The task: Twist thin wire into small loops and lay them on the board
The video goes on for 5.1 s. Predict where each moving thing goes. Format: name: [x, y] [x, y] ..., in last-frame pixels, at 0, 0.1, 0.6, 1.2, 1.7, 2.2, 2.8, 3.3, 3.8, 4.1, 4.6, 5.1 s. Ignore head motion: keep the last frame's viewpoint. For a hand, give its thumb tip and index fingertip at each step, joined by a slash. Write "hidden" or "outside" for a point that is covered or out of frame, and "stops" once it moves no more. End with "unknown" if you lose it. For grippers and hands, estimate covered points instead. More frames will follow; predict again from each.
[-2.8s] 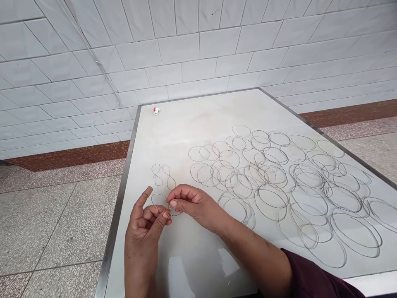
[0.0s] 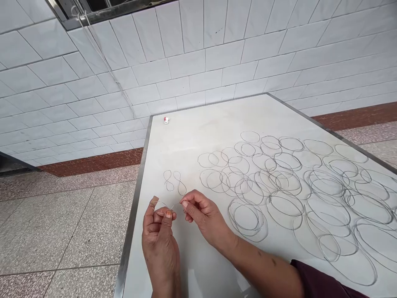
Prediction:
thin metal wire loop: [171, 209] [171, 210] [175, 211] [179, 212] [178, 211] [169, 213] [177, 210] [182, 213] [182, 214] [181, 214] [182, 212] [175, 215]
left hand: [169, 210]/[156, 198] [168, 209]/[155, 198] [173, 210]/[162, 196] [177, 210]/[166, 196] [177, 211]/[168, 196] [166, 211]/[152, 198] [180, 210]/[166, 195] [181, 211]/[172, 194] [182, 212]/[170, 193] [181, 213]/[171, 194] [184, 212]/[172, 195] [176, 212]/[169, 198]
right hand: [183, 202]/[183, 207] [183, 203]/[183, 207] [182, 209]/[175, 204] [183, 209]/[182, 213] [182, 209]/[181, 211] [177, 219]/[177, 210] [179, 211]/[181, 214] [180, 206]/[185, 210] [181, 208]/[185, 212] [180, 208]/[184, 213] [181, 209]/[185, 213] [179, 224]/[174, 208]

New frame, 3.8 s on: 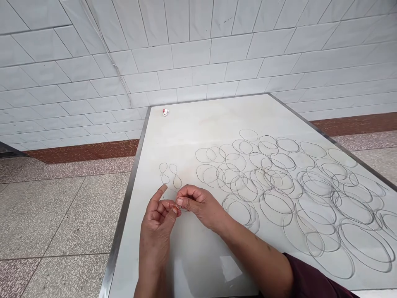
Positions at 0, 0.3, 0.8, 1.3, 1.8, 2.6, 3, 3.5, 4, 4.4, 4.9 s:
thin metal wire loop: [177, 206] [176, 207] [177, 205] [169, 207] [169, 206] [171, 206] [212, 251] outside outside outside outside
left hand: [177, 204]/[165, 186] [176, 205]/[166, 187] [179, 205]/[167, 188] [170, 204]/[164, 190] [169, 203]/[164, 190] [167, 202]/[166, 198] [201, 249]/[202, 239] outside outside outside outside
right hand: [176, 200]/[180, 205] [176, 201]/[179, 205] [176, 201]/[179, 206] [173, 216]/[169, 200] [175, 213]/[171, 207] [181, 215]/[172, 202] [232, 267]/[214, 247] outside outside outside outside

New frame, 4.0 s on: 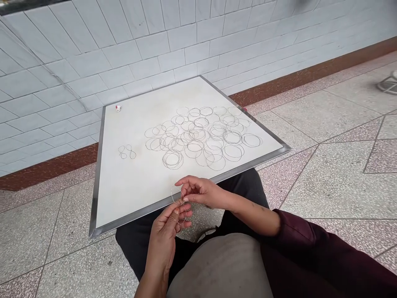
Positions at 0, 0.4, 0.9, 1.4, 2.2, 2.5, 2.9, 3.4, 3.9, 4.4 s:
thin metal wire loop: [179, 205] [178, 208] [176, 210] [177, 211] [174, 211] [170, 211] [166, 212] [167, 214] [168, 216] [167, 218]
left hand: [179, 208]/[183, 201] [180, 209]/[184, 204] [179, 211]/[182, 208] [182, 213]/[184, 209] [177, 213]/[176, 206] [173, 211]/[169, 201] [168, 210]/[162, 202] [169, 211]/[159, 199] [168, 213]/[161, 200] [169, 215]/[163, 203]
right hand: [184, 202]/[176, 188] [182, 207]/[175, 194] [179, 209]/[173, 194] [180, 211]/[176, 200] [176, 210]/[173, 202] [174, 211]/[168, 202] [173, 215]/[159, 206] [172, 217]/[158, 210] [172, 220]/[167, 216] [174, 222]/[167, 220]

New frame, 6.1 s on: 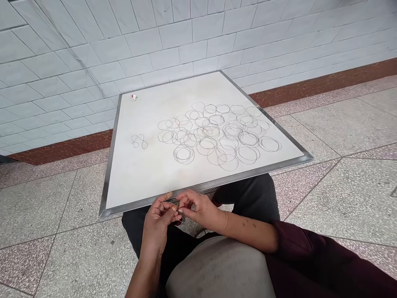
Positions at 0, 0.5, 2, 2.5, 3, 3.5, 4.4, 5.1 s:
left hand: [178, 205]/[172, 195] [177, 205]/[171, 195] [179, 208]/[173, 194] [179, 204]/[172, 194] [181, 206]/[174, 195] [175, 204]/[164, 190] [179, 204]/[168, 191] [173, 202]/[162, 191]
right hand: [181, 210]/[176, 204] [180, 211]/[178, 207] [183, 216]/[178, 212] [183, 212]/[179, 209] [185, 213]/[181, 215] [176, 217]/[180, 213] stops

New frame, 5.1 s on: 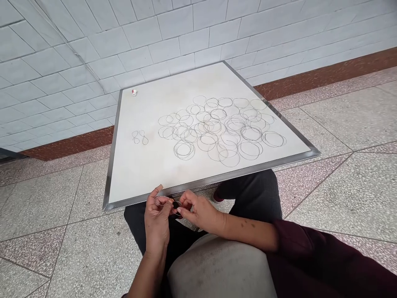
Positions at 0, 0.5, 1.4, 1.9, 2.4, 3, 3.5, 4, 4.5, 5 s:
thin metal wire loop: [172, 204] [174, 204] [163, 192] [170, 197] [167, 195] [169, 192] [171, 192] [168, 194] [167, 197] [169, 204]
left hand: [172, 198]/[162, 187] [172, 198]/[162, 188] [166, 189]/[157, 163] [173, 192]/[165, 167] [167, 188]/[164, 176] [165, 193]/[167, 190] [170, 194]/[170, 190] [168, 195]/[162, 188] [168, 197]/[163, 188] [171, 203]/[167, 190]
right hand: [179, 212]/[180, 207] [183, 209]/[181, 212] [170, 187]/[167, 185] [170, 190]/[171, 190] [173, 187]/[175, 188] [172, 189]/[175, 189] [171, 190]/[175, 189] [169, 193]/[174, 191] [167, 194]/[173, 193] [170, 211]/[160, 202]

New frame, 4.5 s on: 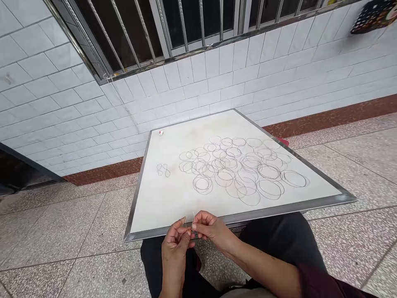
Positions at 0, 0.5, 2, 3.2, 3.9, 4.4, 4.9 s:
thin metal wire loop: [190, 228] [192, 237] [197, 240] [193, 232] [193, 232] [192, 229] [192, 228]
left hand: [191, 229]/[186, 220] [194, 236]/[190, 222] [197, 240]/[190, 224] [191, 234]/[183, 224] [192, 234]/[186, 225] [191, 234]/[187, 225] [189, 232]/[187, 226]
right hand: [191, 225]/[195, 226] [192, 244]/[184, 234] [201, 246]/[195, 241] [198, 235]/[193, 224] [197, 228]/[194, 222] stops

